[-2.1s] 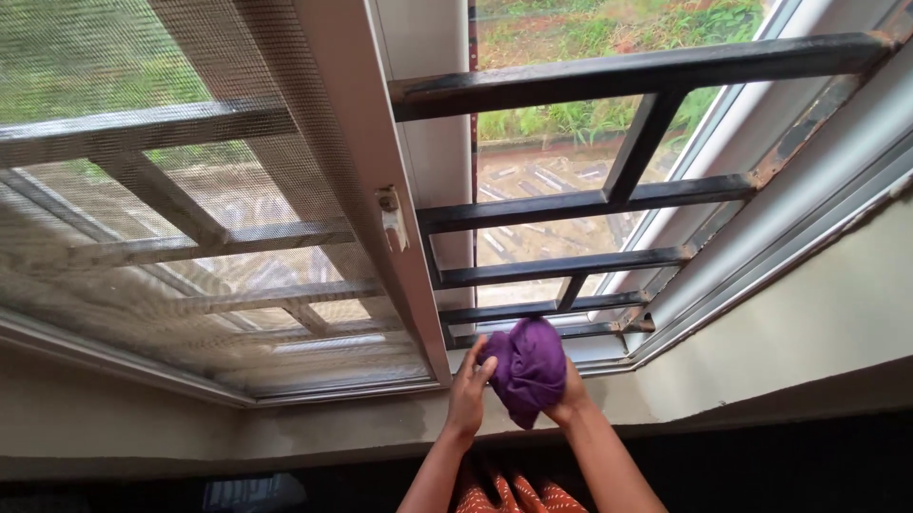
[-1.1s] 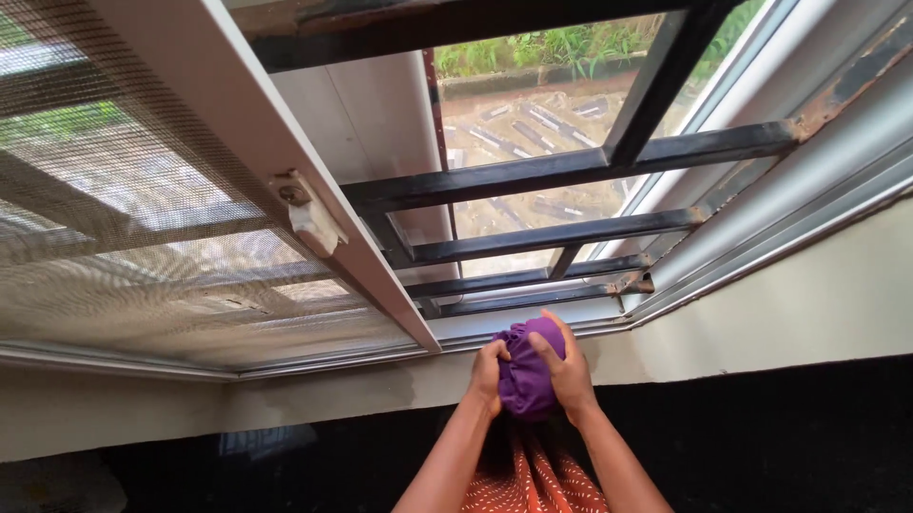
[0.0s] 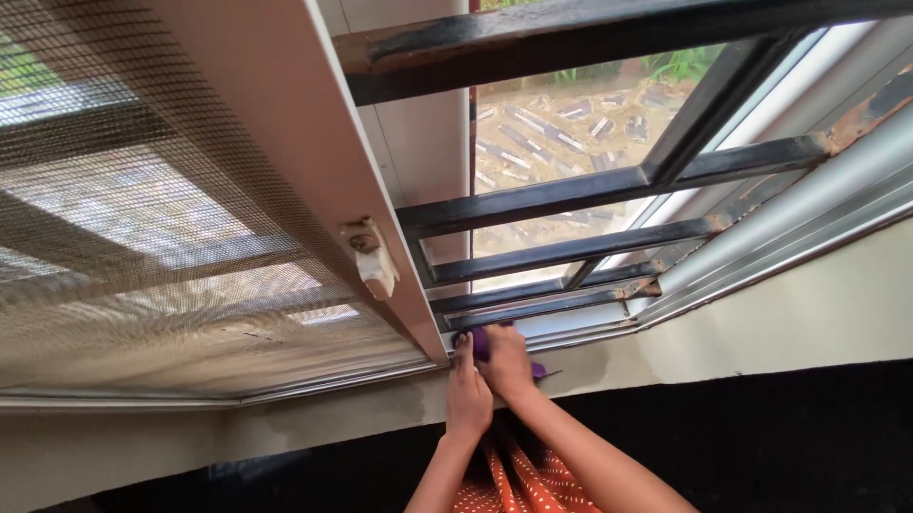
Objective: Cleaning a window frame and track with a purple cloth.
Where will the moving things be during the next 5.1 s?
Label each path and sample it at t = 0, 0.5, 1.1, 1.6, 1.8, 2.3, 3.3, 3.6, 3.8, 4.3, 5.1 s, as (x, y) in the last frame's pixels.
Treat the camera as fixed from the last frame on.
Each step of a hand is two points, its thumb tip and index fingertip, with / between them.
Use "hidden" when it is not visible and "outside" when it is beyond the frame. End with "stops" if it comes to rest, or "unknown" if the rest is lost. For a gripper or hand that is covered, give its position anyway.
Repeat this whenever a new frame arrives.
purple cloth: (492, 351) (574, 330) (501, 338) (508, 335) (494, 338) (537, 332) (485, 349) (489, 343) (568, 335) (497, 339) (553, 333)
right hand: (475, 357)/(486, 336) (571, 331)/(576, 315) (505, 348)/(507, 329) (508, 348)/(518, 332) (509, 348)/(506, 334) (542, 342)/(544, 325) (467, 352)/(464, 338) (486, 355)/(488, 339) (573, 339)/(576, 322) (507, 350)/(504, 331) (566, 337)/(572, 324)

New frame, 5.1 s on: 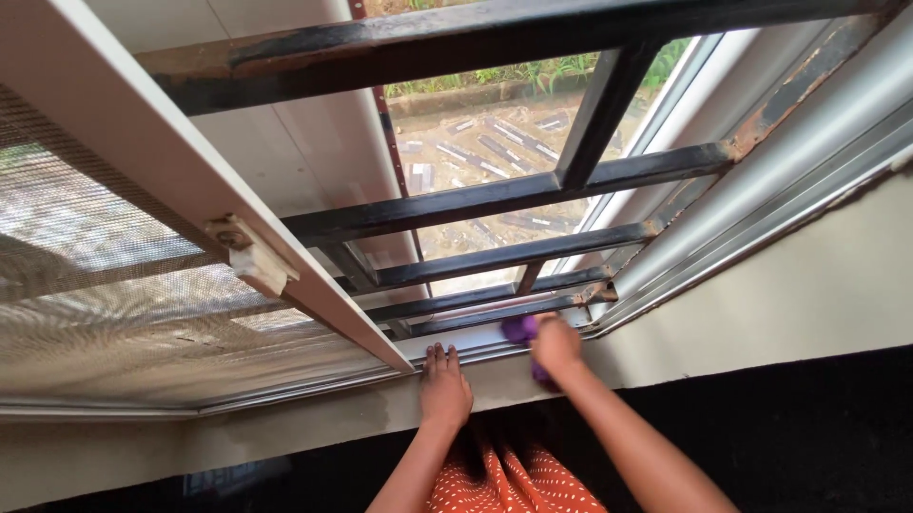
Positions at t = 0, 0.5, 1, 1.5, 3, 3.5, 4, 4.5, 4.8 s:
purple cloth: (525, 336) (503, 336) (540, 331) (554, 337) (540, 344) (465, 348) (483, 347) (506, 352) (464, 354)
left hand: (461, 377)/(448, 346) (463, 379)/(448, 347) (464, 380)/(451, 347) (463, 381)/(448, 347) (461, 381)/(449, 350) (447, 376)/(448, 349) (436, 376)/(435, 341) (446, 377)/(434, 347) (444, 370)/(431, 341)
right hand: (537, 341)/(543, 328) (511, 352)/(518, 329) (552, 333)/(561, 319) (559, 334)/(576, 317) (546, 341)/(561, 325) (473, 363)/(475, 336) (487, 355)/(492, 339) (503, 359)/(510, 345) (474, 367)/(461, 345)

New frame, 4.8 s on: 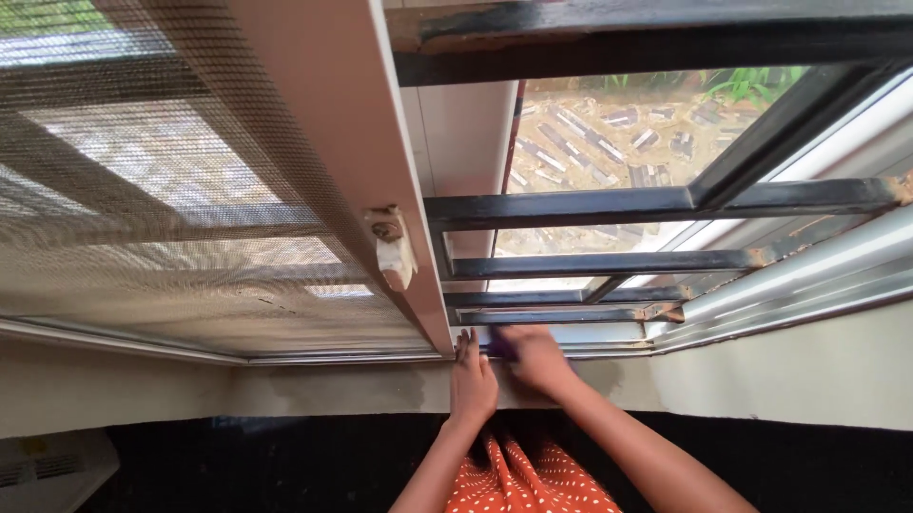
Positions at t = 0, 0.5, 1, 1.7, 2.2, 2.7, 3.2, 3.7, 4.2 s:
purple cloth: (504, 345) (500, 345) (532, 352) (565, 353) (561, 373) (567, 358) (574, 353) (522, 349) (495, 336)
right hand: (513, 359)/(502, 335) (490, 350)/(479, 332) (488, 360)/(484, 336) (568, 344)/(589, 323) (575, 354)/(591, 341) (579, 325)/(590, 328) (575, 329)/(597, 323) (458, 340)/(457, 331) (502, 347)/(487, 319)

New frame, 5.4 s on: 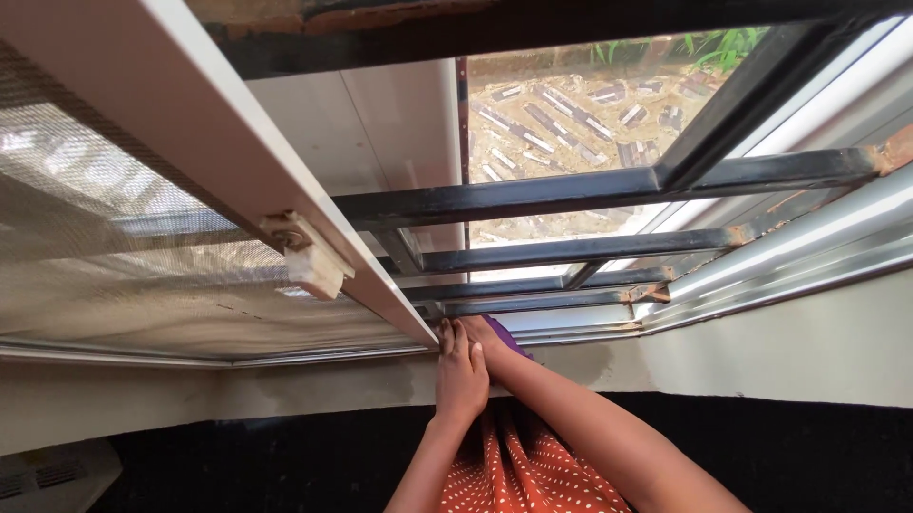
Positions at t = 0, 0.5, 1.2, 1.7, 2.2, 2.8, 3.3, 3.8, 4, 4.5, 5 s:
purple cloth: (501, 333) (510, 340) (489, 347) (556, 359) (562, 364) (529, 349) (547, 351) (563, 355) (563, 360) (547, 348) (555, 351)
right hand: (446, 338)/(445, 327) (518, 347)/(500, 322) (487, 350)/(483, 337) (565, 352)/(559, 327) (582, 342)/(577, 320) (534, 344)/(530, 321) (556, 344)/(547, 322) (574, 350)/(574, 323) (575, 344)/(576, 328) (557, 343)/(550, 330) (573, 347)/(566, 323)

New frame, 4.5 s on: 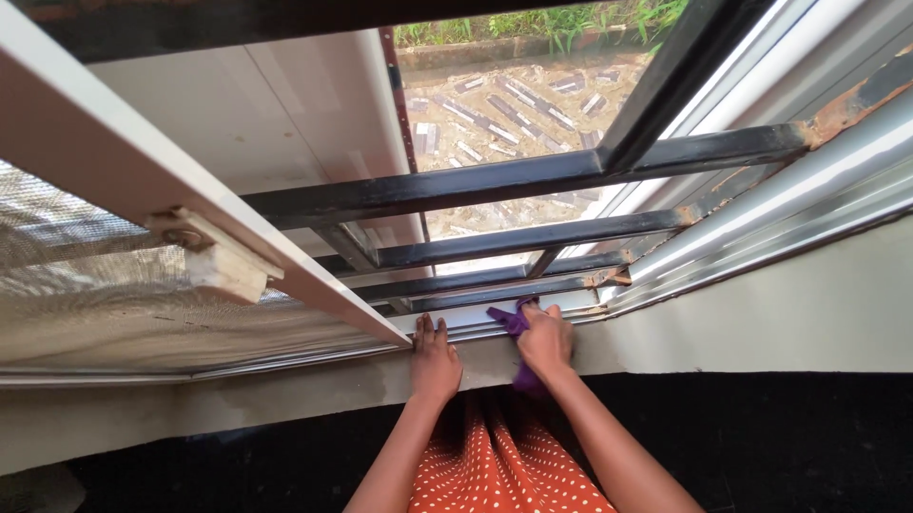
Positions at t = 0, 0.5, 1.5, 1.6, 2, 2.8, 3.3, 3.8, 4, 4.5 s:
purple cloth: (518, 332) (525, 335) (478, 334) (477, 336) (510, 337) (538, 352) (535, 343) (515, 336) (516, 342) (538, 357)
right hand: (527, 327)/(520, 315) (542, 330)/(535, 307) (481, 329)/(475, 309) (483, 334)/(472, 308) (514, 331)/(506, 311) (544, 322)/(537, 293) (507, 335)/(506, 316) (518, 334)/(507, 316) (510, 331)/(502, 310) (550, 339)/(537, 306)

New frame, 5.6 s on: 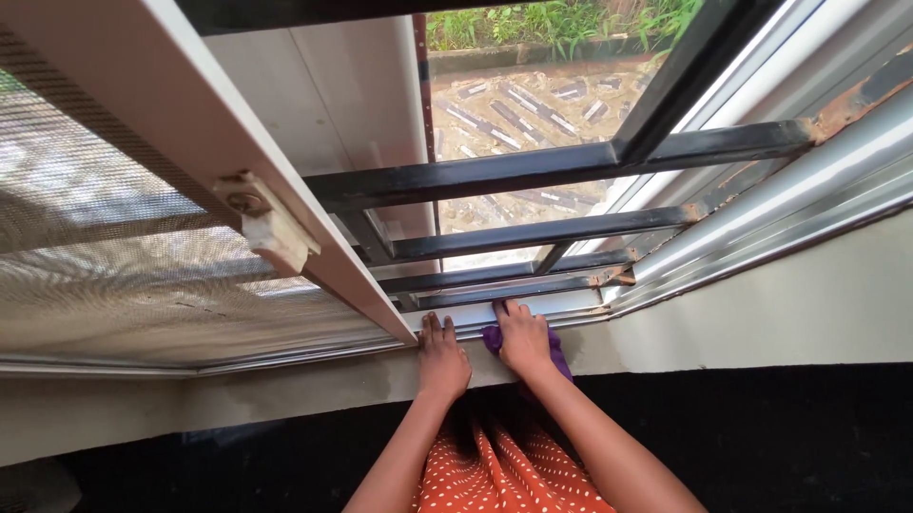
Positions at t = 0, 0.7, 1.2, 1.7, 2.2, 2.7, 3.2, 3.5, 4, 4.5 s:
purple cloth: (511, 342) (528, 341) (502, 338) (535, 344) (548, 348) (516, 339) (540, 350) (528, 346) (536, 343) (556, 350)
right hand: (510, 338)/(498, 303) (538, 324)/(533, 308) (506, 336)/(495, 317) (518, 317)/(518, 316) (563, 314)/(570, 301) (515, 337)/(522, 319) (548, 314)/(556, 300) (537, 325)/(537, 297) (544, 328)/(551, 299) (574, 323)/(587, 302)

